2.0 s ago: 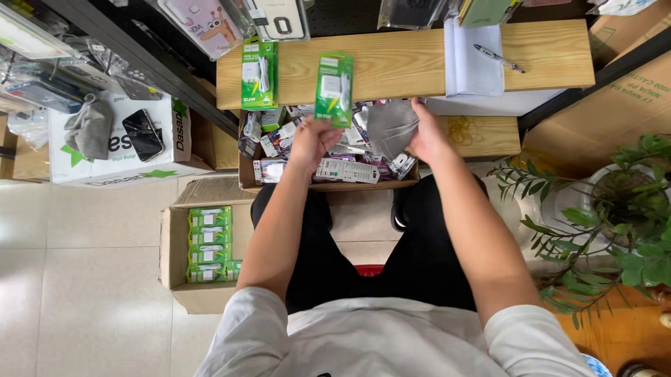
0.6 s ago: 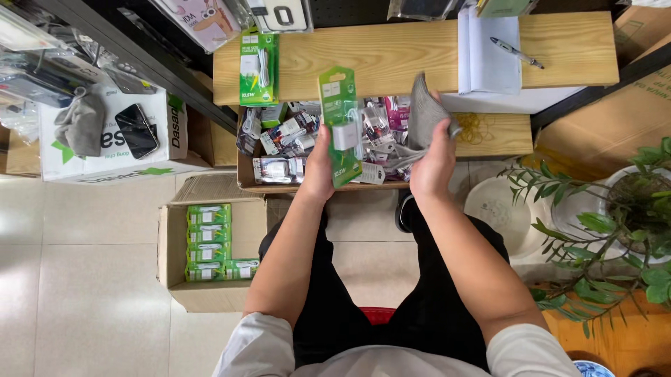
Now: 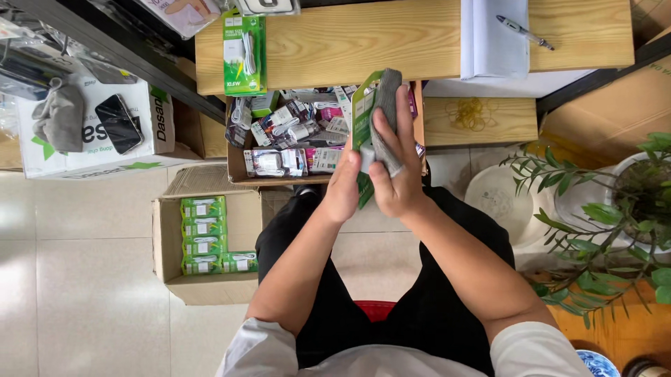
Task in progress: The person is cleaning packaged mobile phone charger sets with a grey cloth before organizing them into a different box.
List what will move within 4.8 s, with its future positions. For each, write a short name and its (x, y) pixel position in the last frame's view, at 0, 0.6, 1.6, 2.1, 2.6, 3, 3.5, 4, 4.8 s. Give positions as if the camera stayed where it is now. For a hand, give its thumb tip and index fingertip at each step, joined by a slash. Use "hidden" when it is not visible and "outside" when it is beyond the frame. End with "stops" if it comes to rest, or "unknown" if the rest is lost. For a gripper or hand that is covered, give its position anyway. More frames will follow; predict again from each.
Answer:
green charger set package: (365, 141) (319, 113) (334, 127) (287, 110) (379, 130) (363, 136) (363, 141) (339, 130) (359, 141)
grey cleaning cloth: (386, 120) (346, 166) (383, 144) (361, 177) (418, 152) (376, 146) (383, 159) (390, 154) (389, 185)
left hand: (357, 147)/(366, 110) (313, 147)/(312, 110) (305, 136)/(337, 126) (260, 125)/(293, 98) (355, 161)/(371, 115) (352, 182)/(357, 127) (359, 192)/(361, 133) (327, 169)/(323, 114) (364, 184)/(362, 133)
right hand: (371, 163)/(376, 110) (343, 215)/(329, 175) (398, 175)/(376, 133) (366, 156)/(351, 161) (444, 165)/(409, 119) (377, 191)/(363, 148) (383, 189)/(359, 163) (416, 146)/(404, 139) (391, 181)/(367, 168)

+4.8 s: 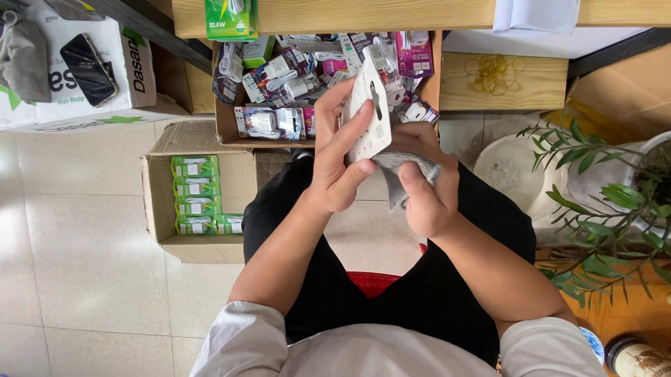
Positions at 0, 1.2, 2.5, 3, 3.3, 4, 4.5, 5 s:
green charger set package: (367, 113) (295, 99) (275, 93) (278, 96) (282, 103) (364, 130) (286, 95) (355, 119)
grey cleaning cloth: (401, 170) (384, 150) (336, 144) (337, 159) (388, 141) (393, 113) (363, 170) (395, 101)
left hand: (370, 166)/(371, 103) (258, 92)/(307, 57) (233, 100)/(289, 48) (235, 103)/(311, 53) (227, 98)/(293, 46) (338, 109)/(362, 99) (259, 81)/(297, 68) (331, 112)/(357, 108)
right hand: (404, 166)/(374, 146) (384, 146)/(363, 138) (326, 208)/(312, 173) (321, 221)/(305, 191) (395, 137)/(381, 119) (398, 180)/(379, 120) (366, 213)/(341, 180) (400, 172)/(383, 115)

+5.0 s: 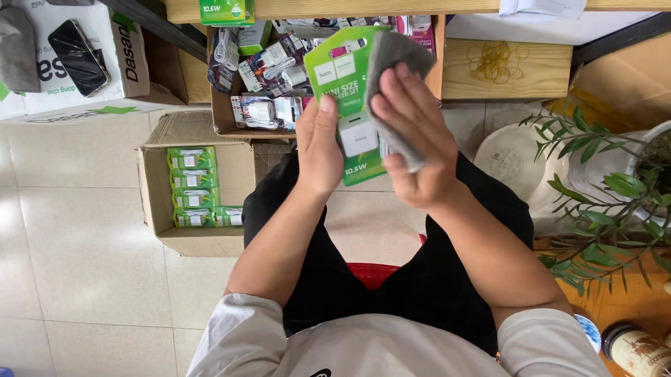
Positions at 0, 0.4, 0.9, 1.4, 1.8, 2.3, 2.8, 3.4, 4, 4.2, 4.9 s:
green charger set package: (354, 108) (316, 92) (294, 94) (323, 110) (338, 118) (376, 117) (372, 115) (359, 104) (364, 123) (372, 133) (377, 135)
grey cleaning cloth: (396, 89) (363, 122) (392, 138) (426, 108) (421, 96) (439, 104) (402, 130) (406, 129) (398, 112) (421, 99) (398, 120)
left hand: (330, 101)/(356, 97) (268, 82)/(311, 55) (243, 96)/(296, 46) (263, 96)/(346, 67) (311, 166)/(327, 64) (407, 168)/(370, 115) (391, 177)/(359, 137) (390, 165)/(333, 134) (394, 187)/(332, 152) (406, 196)/(328, 164) (396, 178)/(353, 139)
right hand: (402, 163)/(384, 103) (367, 174)/(349, 132) (414, 124)/(413, 159) (474, 70)/(434, 69) (470, 91)/(441, 70) (496, 138)/(451, 100) (414, 161)/(383, 127) (415, 148)/(382, 126) (425, 192)/(373, 141) (444, 150)/(400, 102) (428, 211)/(374, 158)

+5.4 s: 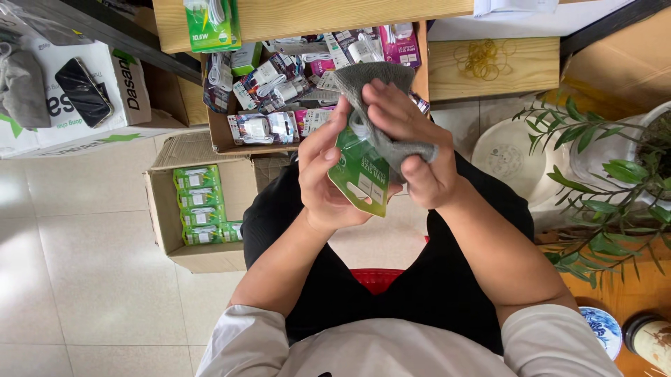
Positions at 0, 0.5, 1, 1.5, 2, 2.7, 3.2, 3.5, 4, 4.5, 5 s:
green charger set package: (360, 147) (366, 144) (344, 133) (365, 183) (356, 188) (343, 147) (367, 172) (352, 177) (339, 137) (339, 126) (342, 124)
grey cleaning cloth: (380, 110) (395, 106) (421, 86) (371, 135) (378, 133) (447, 102) (393, 114) (375, 123) (418, 119) (354, 129) (372, 161)
left hand: (395, 188)/(334, 152) (393, 200)/(330, 155) (319, 135)/(338, 80) (355, 139)/(384, 143) (328, 135)/(380, 124) (302, 118)/(375, 99) (357, 127)/(387, 113) (321, 122)/(359, 109) (301, 111)/(345, 84) (324, 130)/(331, 77) (350, 153)/(344, 94)
right hand: (408, 166)/(369, 115) (410, 122)/(379, 80) (466, 69)/(451, 77) (409, 180)/(364, 134) (411, 170)/(370, 153) (512, 73)/(470, 76) (447, 132)/(379, 108) (409, 143)/(364, 140) (449, 106)/(397, 109) (364, 161)/(341, 119) (382, 149)/(352, 140)

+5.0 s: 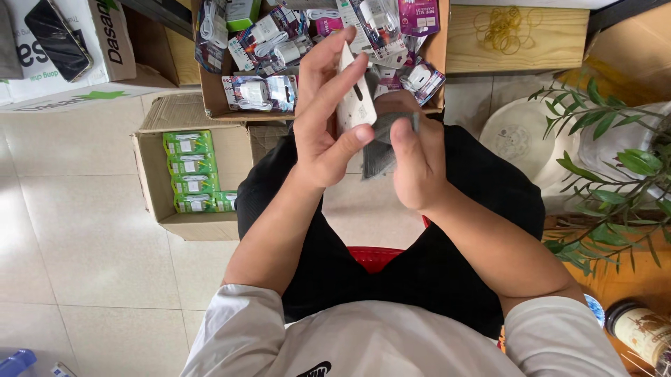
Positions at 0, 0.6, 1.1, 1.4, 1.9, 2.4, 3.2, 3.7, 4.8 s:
green charger set package: (355, 92) (365, 74) (323, 92) (336, 57) (302, 42) (264, 42) (370, 60) (258, 21) (308, 54)
grey cleaning cloth: (386, 138) (413, 119) (441, 56) (370, 64) (337, 98) (345, 98) (428, 37) (358, 112) (435, 63)
left hand: (362, 128)/(359, 56) (375, 112)/(378, 46) (269, 42)/(304, 30) (307, 65)/(362, 44) (281, 69)/(338, 37) (230, 69)/(309, 22) (359, 82)/(353, 36) (242, 46)/(233, 4) (274, 32)/(322, 12)
right hand: (400, 125)/(364, 113) (480, 65)/(408, 75) (510, 84)/(472, 40) (348, 123)/(339, 79) (316, 177)/(300, 128) (324, 169)/(309, 136) (429, 73)/(429, 16) (365, 124)/(355, 95) (478, 38)/(455, 8)

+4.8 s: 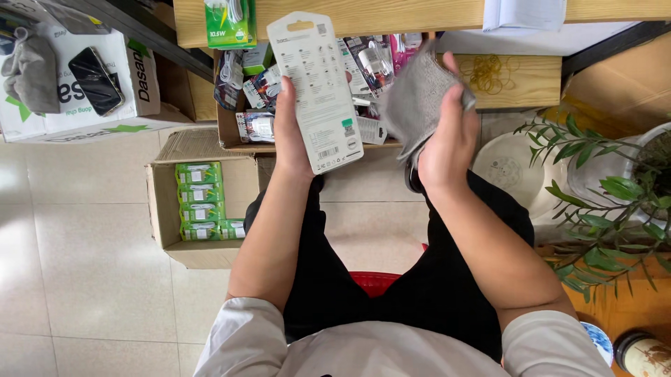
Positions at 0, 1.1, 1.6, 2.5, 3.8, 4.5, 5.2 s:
green charger set package: (316, 93) (391, 149) (319, 100) (384, 153) (352, 102) (398, 139) (355, 119)
grey cleaning cloth: (421, 99) (419, 73) (385, 125) (399, 90) (358, 127) (422, 84) (362, 109)
left hand: (289, 76)/(327, 60) (381, 134)/(405, 139) (292, 83)/(330, 72) (371, 128)/(395, 129) (327, 114)/(361, 97) (377, 136)/(406, 138) (333, 110)/(359, 89)
right hand: (453, 80)/(435, 58) (418, 101)/(427, 52) (405, 169)/(386, 121) (378, 118)/(385, 64) (324, 185)/(321, 134) (463, 70)/(425, 47) (353, 171)/(335, 121)

